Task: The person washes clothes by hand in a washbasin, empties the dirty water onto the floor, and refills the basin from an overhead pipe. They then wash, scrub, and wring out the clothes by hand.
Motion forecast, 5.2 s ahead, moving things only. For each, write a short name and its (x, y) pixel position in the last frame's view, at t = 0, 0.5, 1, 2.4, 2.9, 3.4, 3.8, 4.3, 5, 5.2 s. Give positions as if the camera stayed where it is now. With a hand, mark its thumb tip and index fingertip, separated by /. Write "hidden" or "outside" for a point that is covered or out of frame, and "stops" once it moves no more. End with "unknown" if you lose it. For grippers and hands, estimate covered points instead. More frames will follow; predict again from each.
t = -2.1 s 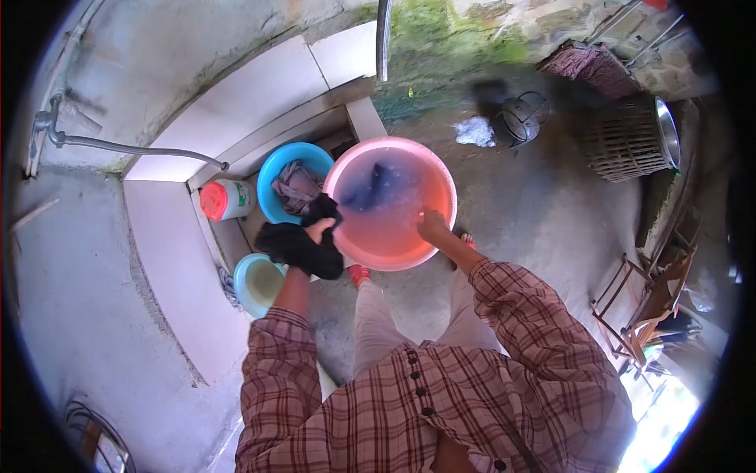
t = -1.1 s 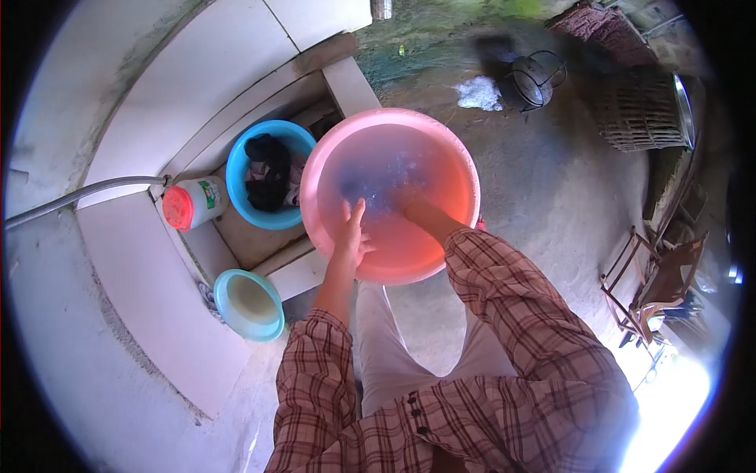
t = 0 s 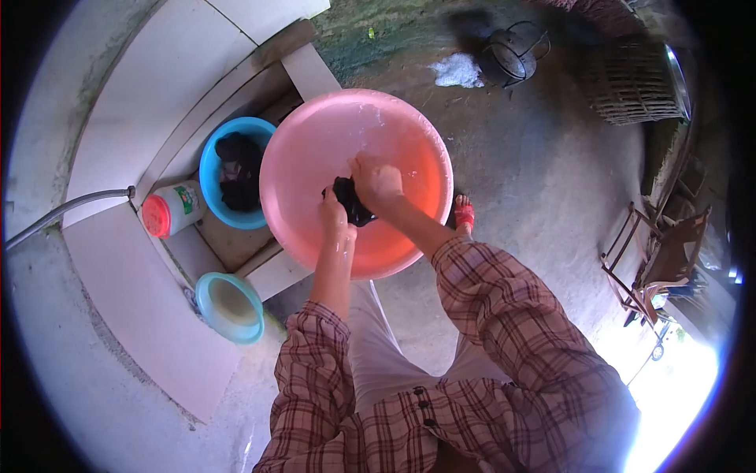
small dark garment: (352, 201) (358, 205) (346, 205) (355, 188) (362, 187) (358, 204) (364, 215) (370, 206) (357, 214) (359, 213)
left hand: (332, 184)/(343, 180) (349, 213)/(334, 186) (319, 183)/(347, 180) (348, 210)/(333, 175) (350, 217)/(340, 205) (331, 184)/(361, 188) (335, 186)/(375, 181) (356, 204)/(382, 184) (380, 211)/(378, 207) (378, 209)/(373, 209)
right hand: (354, 169)/(359, 169) (368, 216)/(365, 188) (347, 201)/(346, 194) (383, 197)/(369, 171) (383, 205)/(376, 193) (382, 214)/(365, 203) (380, 200)/(358, 190) (394, 169)/(345, 159) (323, 182)/(334, 190) (326, 184)/(336, 188)

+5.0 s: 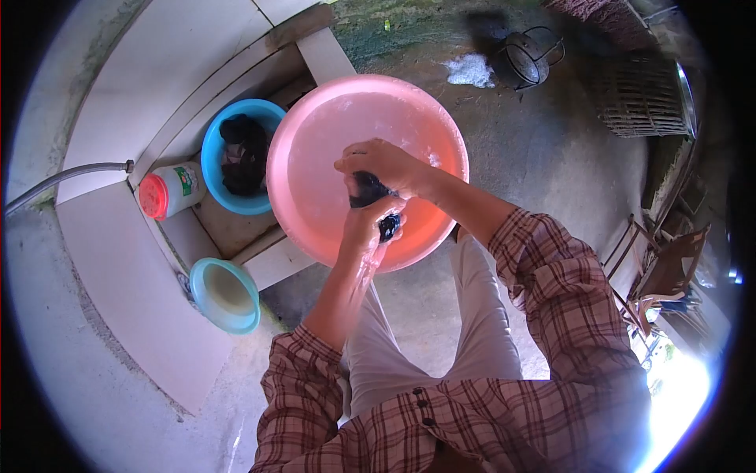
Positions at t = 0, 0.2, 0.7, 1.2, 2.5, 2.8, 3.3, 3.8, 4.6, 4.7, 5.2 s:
small dark garment: (374, 201) (373, 201) (309, 167) hidden hidden hidden hidden hidden hidden hidden hidden
left hand: (400, 199)/(396, 195) (394, 198)/(388, 199) (332, 183)/(305, 170) (234, 196)/(248, 197) (284, 206)/(289, 219) (285, 207)/(289, 220) (284, 206)/(288, 220) (281, 206)/(289, 219) (287, 201)/(291, 218) stops
right hand: (342, 165)/(351, 174) (342, 168)/(351, 174) (383, 156)/(387, 144) (335, 217)/(326, 191) (436, 142)/(438, 102) (405, 254)/(420, 225) (382, 227)/(382, 225) (335, 103)/(364, 101) (339, 260)/(337, 246) (377, 261)/(375, 246) (407, 163)/(397, 152)

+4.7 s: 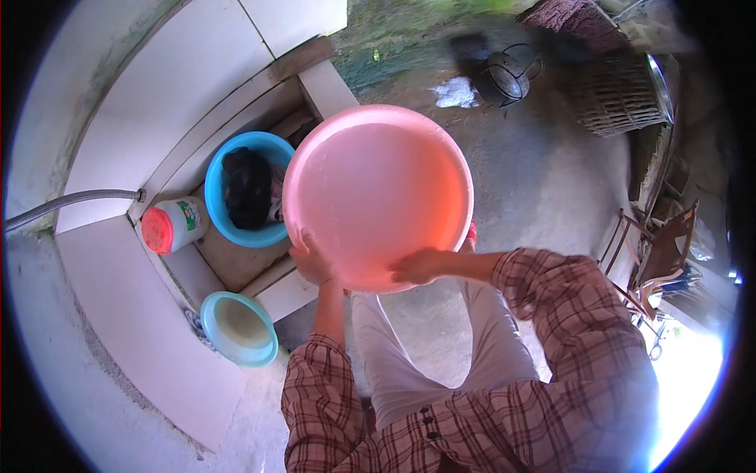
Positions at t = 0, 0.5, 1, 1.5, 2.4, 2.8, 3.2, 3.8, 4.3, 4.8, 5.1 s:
large pink plastic basin: (378, 197) (377, 198) (383, 198) (410, 209) (501, 215) (484, 213) (483, 213) (503, 221) (504, 219) (500, 216) (505, 220)
left hand: (305, 230)/(306, 245) (306, 233)/(304, 246) (315, 237)/(295, 235) (337, 250)/(323, 242) (454, 225)/(447, 220) (445, 218)/(436, 216) (448, 221)/(440, 219) (471, 241)/(466, 240) (468, 238)/(466, 241) (465, 237)/(457, 238) (471, 251)/(463, 252)
right hand: (395, 280)/(390, 267) (415, 186)/(403, 176) (455, 175)/(466, 170) (479, 192)/(483, 190) (543, 219)/(544, 218) (522, 211)/(523, 211) (520, 206)/(522, 204) (541, 208)/(543, 205) (539, 192)/(537, 182) (542, 203)/(545, 195) (544, 200)/(547, 190)

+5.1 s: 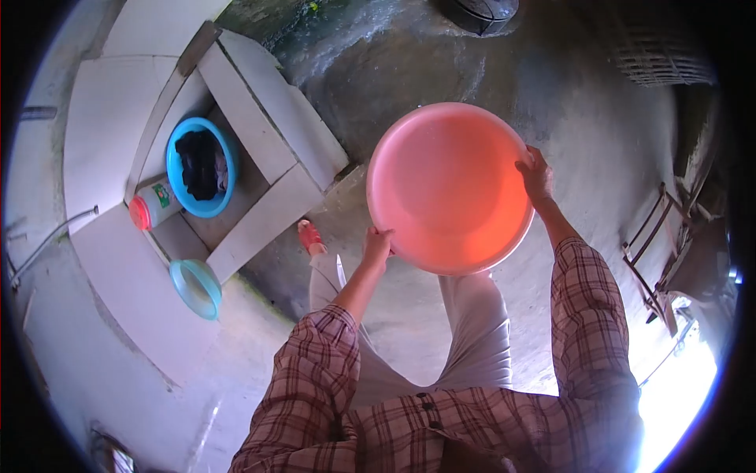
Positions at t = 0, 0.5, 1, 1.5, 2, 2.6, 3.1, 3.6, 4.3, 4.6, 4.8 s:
large pink plastic basin: (451, 188) (412, 263) (341, 331) (333, 303) (480, 278) (542, 366) (553, 391) (523, 423) (541, 417) (530, 457) (533, 433)
left hand: (393, 228)/(389, 226) (358, 275)/(359, 269) (302, 346)/(302, 343) (278, 297)/(278, 301) (380, 279)/(383, 271) (353, 389)/(352, 388) (320, 408)/(320, 404) (317, 417)/(317, 413) (318, 413)/(318, 409) (314, 412)/(314, 408) (310, 412)/(311, 408)
right hand: (518, 162)/(525, 147) (484, 228)/(494, 211) (388, 306)/(395, 291) (389, 278)/(391, 276) (529, 274)/(531, 280) (583, 364)/(582, 367) (572, 386)/(572, 383) (578, 381)/(576, 385) (612, 360)/(603, 359) (597, 394)/(601, 392) (598, 376)/(595, 376)

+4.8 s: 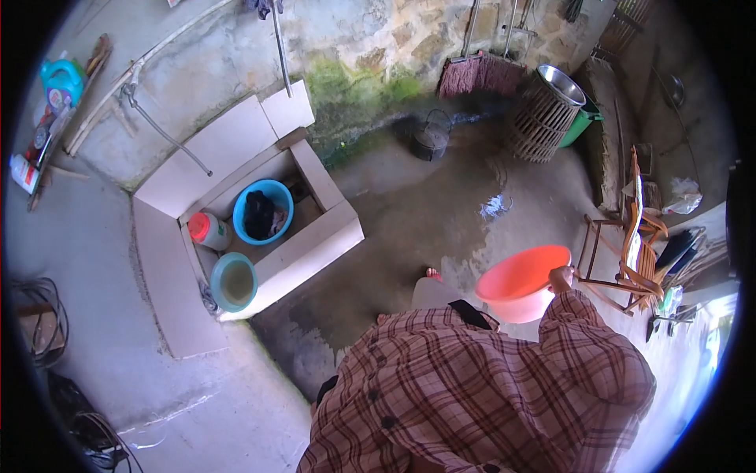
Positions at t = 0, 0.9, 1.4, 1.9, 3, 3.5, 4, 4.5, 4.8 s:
large pink plastic basin: (522, 283) (343, 179) (324, 187) (315, 179) (315, 179) (315, 179) (315, 179) (316, 181) (326, 190)
left hand: (325, 386)/(325, 385) (328, 388)/(329, 390) (319, 363)/(320, 366) (270, 295)/(273, 300) (262, 317)/(265, 320) unknown
right hand: (556, 267)/(557, 273) (378, 190)/(391, 185) (363, 214)/(369, 214) (389, 204)/(392, 204) outside unknown

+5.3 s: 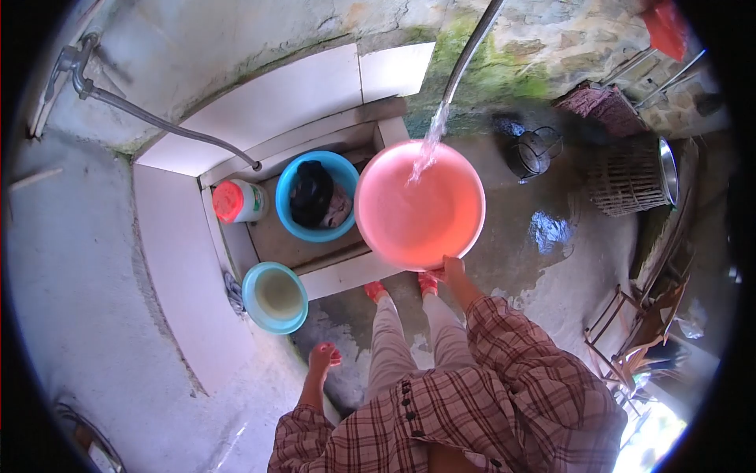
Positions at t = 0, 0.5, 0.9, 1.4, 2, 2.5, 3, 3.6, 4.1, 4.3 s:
blue plastic basin: (318, 196) (318, 196) (318, 196) (318, 196) (318, 197) (316, 197) (309, 216) (289, 240) (319, 277) (325, 280)
small teal plastic basin: (275, 298) (275, 298) (275, 298) (274, 298) (253, 264) (258, 254) (253, 251) (256, 247) stops
large black garment: (311, 194) (311, 194) (311, 194) (311, 194) (311, 194) (311, 196) (302, 216) (281, 244) (314, 281) (314, 283)
left hand: (333, 345)/(334, 345) (333, 327)/(337, 328) (294, 327)/(309, 327) (294, 323)/(291, 319) (263, 291)/(261, 291) (253, 270)/(252, 271) (253, 264)/(240, 270) (250, 277)/(261, 279) (315, 325)/(310, 320) (321, 327)/(316, 322)
right hand: (446, 254)/(438, 260) (411, 269)/(410, 268) (354, 252)/(355, 250) (340, 234)/(346, 234) (338, 226)/(343, 227) (331, 220)/(334, 221) (329, 235)/(331, 237) (323, 269)/(325, 265) (361, 300)/(364, 295) (358, 306)/(355, 284)

